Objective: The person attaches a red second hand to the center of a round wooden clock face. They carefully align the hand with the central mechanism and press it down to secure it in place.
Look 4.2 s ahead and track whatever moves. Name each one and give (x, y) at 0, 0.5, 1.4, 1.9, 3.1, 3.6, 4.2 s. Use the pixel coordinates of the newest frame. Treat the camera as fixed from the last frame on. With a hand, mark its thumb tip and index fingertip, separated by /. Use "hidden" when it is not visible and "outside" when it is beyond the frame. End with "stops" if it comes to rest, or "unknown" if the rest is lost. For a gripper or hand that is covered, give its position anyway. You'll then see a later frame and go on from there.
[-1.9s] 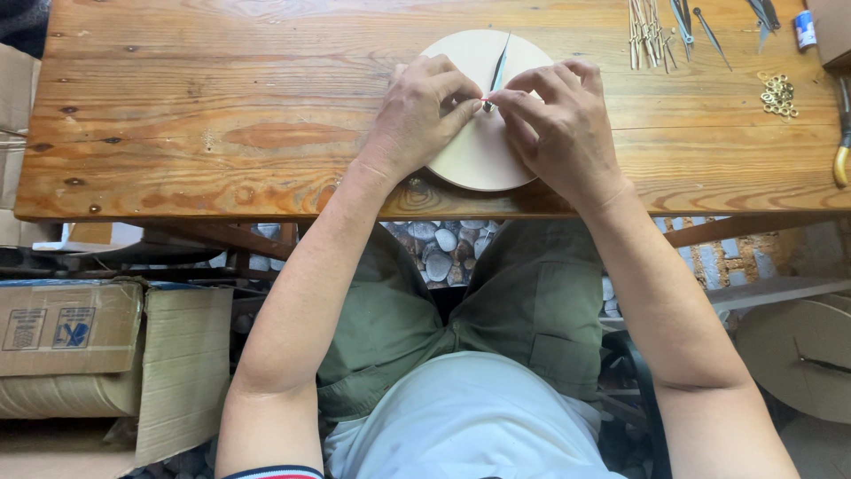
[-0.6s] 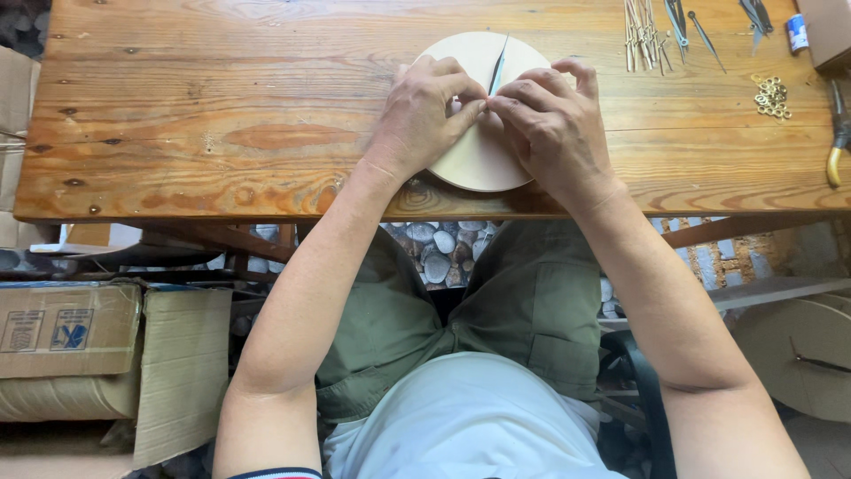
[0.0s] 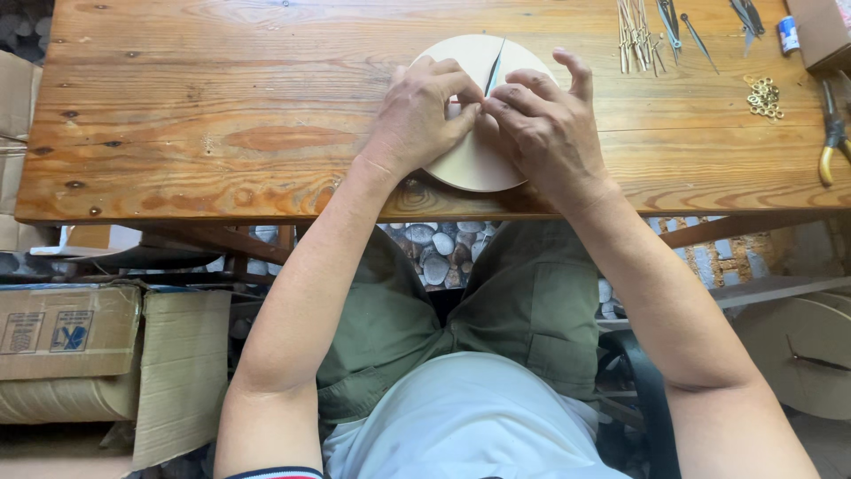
thin red second hand: (483, 102) (486, 96) (485, 97) (486, 97) (504, 99) stops
left hand: (479, 108)/(477, 111) (487, 110)/(487, 105) (486, 105)/(487, 110) (481, 107)/(489, 104) (474, 108)/(483, 89) (471, 107)/(479, 102) (461, 104)/(460, 72)
right hand: (498, 96)/(487, 105) (497, 99)/(487, 105) (495, 103)/(486, 107) (499, 103)/(484, 108) (516, 102)/(527, 85) (515, 103)/(520, 102) (535, 103)/(547, 79)

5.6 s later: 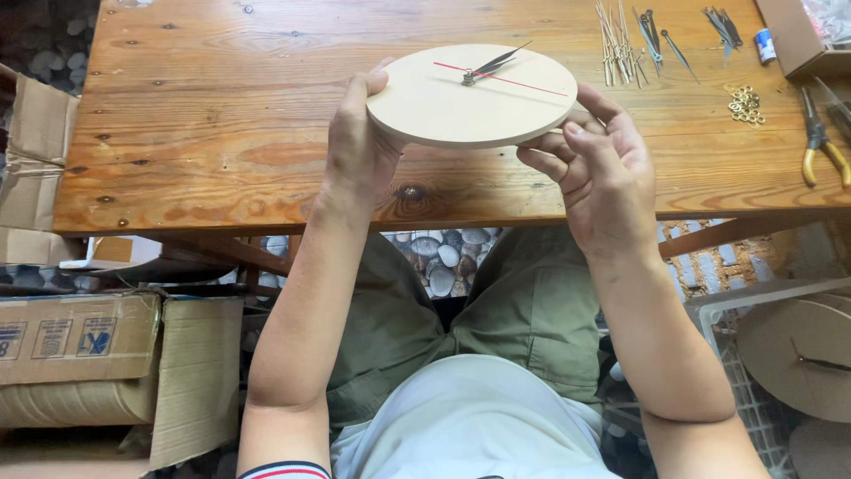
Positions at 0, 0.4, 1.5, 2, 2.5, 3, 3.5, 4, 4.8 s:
round wooden clock face: (472, 96) (470, 99) (464, 104) (461, 109) (465, 117) (460, 125) (460, 126) (452, 135) (451, 139)
thin red second hand: (500, 79) (499, 81) (489, 86) (487, 86) (487, 90) (485, 97) (486, 100) (478, 116) (473, 128)
left hand: (383, 75)/(416, 61) (380, 75)/(416, 68) (376, 81)/(408, 64) (375, 78)/(412, 67) (376, 80)/(419, 71) (377, 83)/(425, 80) (378, 85)/(425, 83) (386, 103)/(415, 75) (395, 116)/(386, 85)
right hand: (571, 132)/(575, 91) (574, 129)/(574, 95) (550, 99)/(560, 60) (556, 80)/(559, 74) (557, 94)/(568, 101) (551, 87)/(562, 89) (558, 79)/(561, 87) (541, 130)/(541, 93) (526, 145)/(531, 113)

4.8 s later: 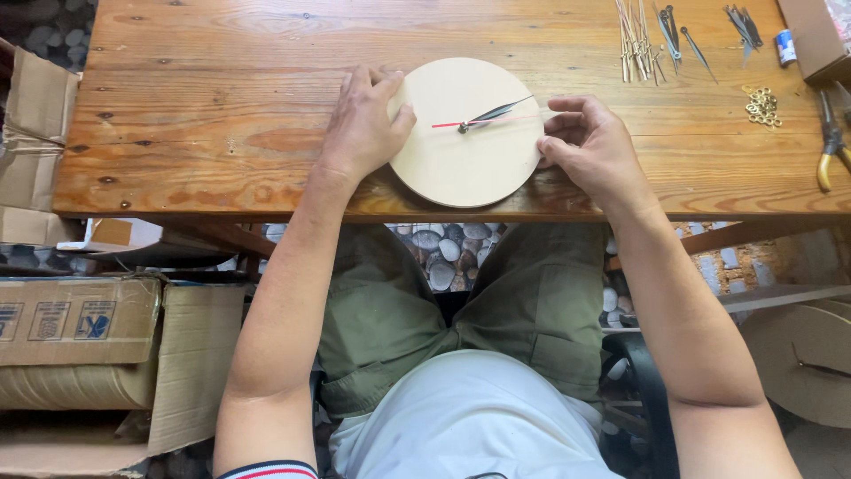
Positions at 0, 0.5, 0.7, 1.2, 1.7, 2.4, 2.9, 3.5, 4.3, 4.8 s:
left hand: (408, 106)/(399, 74) (465, 133)/(467, 110) (467, 133)/(466, 117) (465, 128)/(464, 124) (466, 127)/(463, 125) (471, 125)/(466, 126) stops
right hand: (541, 141)/(547, 108) (523, 133)/(538, 110) (514, 137)/(524, 117) (505, 128)/(515, 116) (509, 120)/(516, 116) (510, 112)/(516, 117) (512, 111)/(515, 117) (509, 113)/(514, 112) (514, 112)/(518, 107) (521, 105)/(522, 97)

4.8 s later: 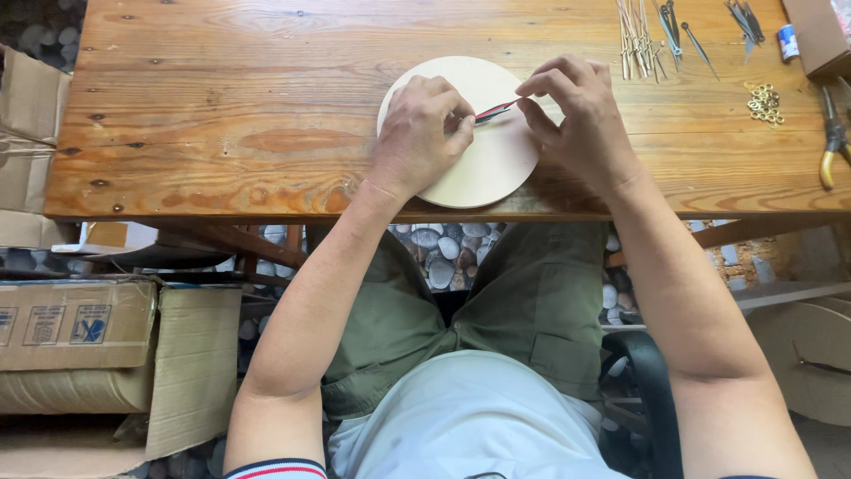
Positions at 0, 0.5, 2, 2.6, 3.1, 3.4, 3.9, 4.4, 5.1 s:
thin red second hand: (488, 112) (488, 111) (487, 111) (488, 113) (491, 115) (489, 116) (491, 126) (486, 136) (484, 128)
left hand: (471, 120)/(466, 125) (472, 119)/(468, 124) (470, 120)/(466, 123) (470, 121)/(468, 124) (469, 121)/(468, 122) (470, 124)/(468, 123) (455, 128)/(462, 126) (452, 125)/(462, 122) (474, 131)/(466, 126)
right hand: (520, 102)/(521, 93) (521, 97)/(521, 89) (532, 94)/(533, 86) (541, 98)/(535, 83) (501, 124)/(501, 106) (493, 135)/(494, 109) (503, 138)/(505, 114) (490, 145)/(504, 133) (491, 131)/(501, 132)

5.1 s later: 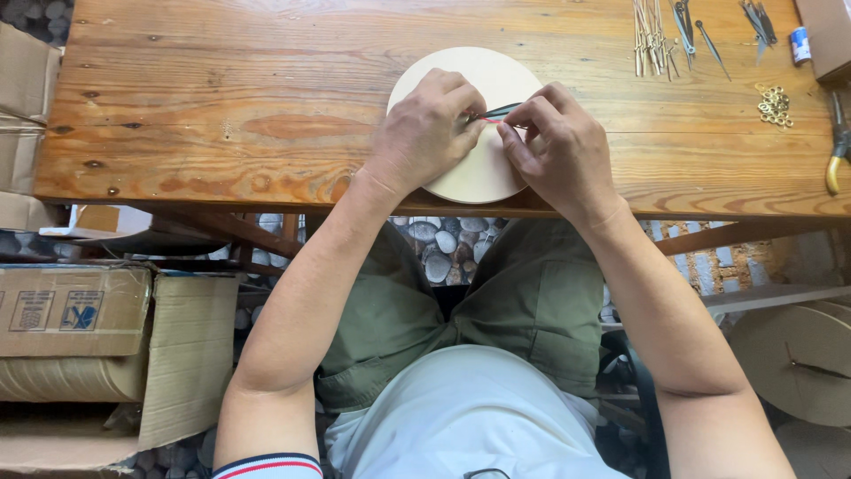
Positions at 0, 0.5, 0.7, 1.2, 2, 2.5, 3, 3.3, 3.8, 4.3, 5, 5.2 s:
round wooden clock face: (468, 124) (468, 124) (468, 124) (468, 124) (468, 124) (474, 120) (486, 111) (483, 109) (481, 109) stops
thin red second hand: (496, 121) (497, 121) (496, 120) (497, 121) (498, 123) (500, 113) (509, 91) (509, 86) (505, 85) (505, 82) (499, 80) (496, 81)
left hand: (485, 124)/(477, 118) (484, 118)/(473, 119) (483, 117)/(473, 119) (483, 116)/(474, 120) (466, 135)/(456, 97) (440, 194)/(395, 78) (456, 161)/(407, 100) (449, 158)/(402, 101) (444, 156)/(399, 100) (441, 157)/(399, 101) (433, 157)/(398, 101) (425, 161)/(395, 103)
right hand: (502, 124)/(512, 126) (503, 122)/(512, 126) (503, 122)/(512, 124) (505, 130)/(512, 120) (540, 147)/(548, 118) (563, 121)/(546, 108) (590, 102)/(567, 100) (578, 97)/(572, 89) (574, 87)/(568, 88) (570, 78)/(571, 84) (564, 67)/(572, 82) (561, 64)/(570, 80)

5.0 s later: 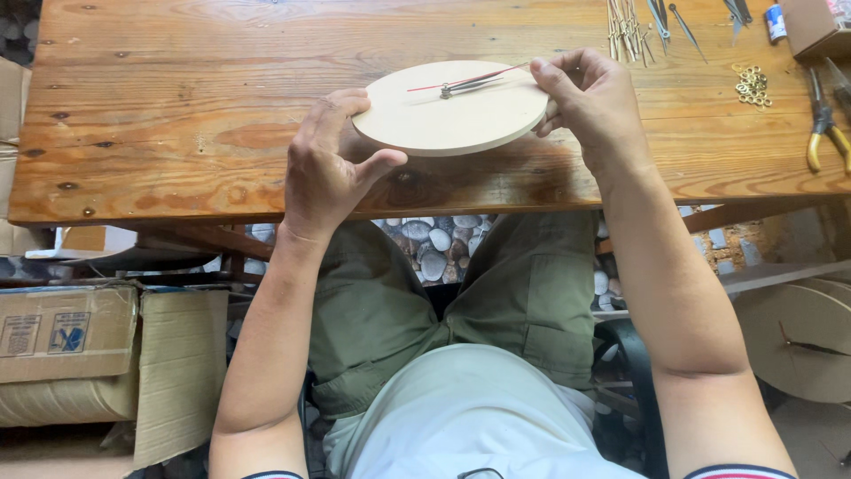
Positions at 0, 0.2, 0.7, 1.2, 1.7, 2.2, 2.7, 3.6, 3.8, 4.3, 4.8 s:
round wooden clock face: (449, 108) (447, 109) (445, 111) (442, 115) (438, 119) (435, 132) stops
thin red second hand: (469, 77) (467, 79) (464, 80) (460, 84) (457, 92) (459, 114) stops
left hand: (405, 160)/(368, 105) (398, 164)/(365, 107) (395, 168)/(360, 109) (389, 174)/(359, 112) (386, 185)/(361, 111) (388, 201)/(366, 122) (412, 224)/(385, 114) (436, 224)/(409, 124) stops
right hand: (535, 60)/(544, 75) (531, 58)/(542, 73) (528, 56)/(543, 76) (526, 60)/(539, 78) (532, 97)/(538, 85) (523, 119)/(526, 111) (523, 127)/(526, 118) (460, 156)/(440, 115) stops

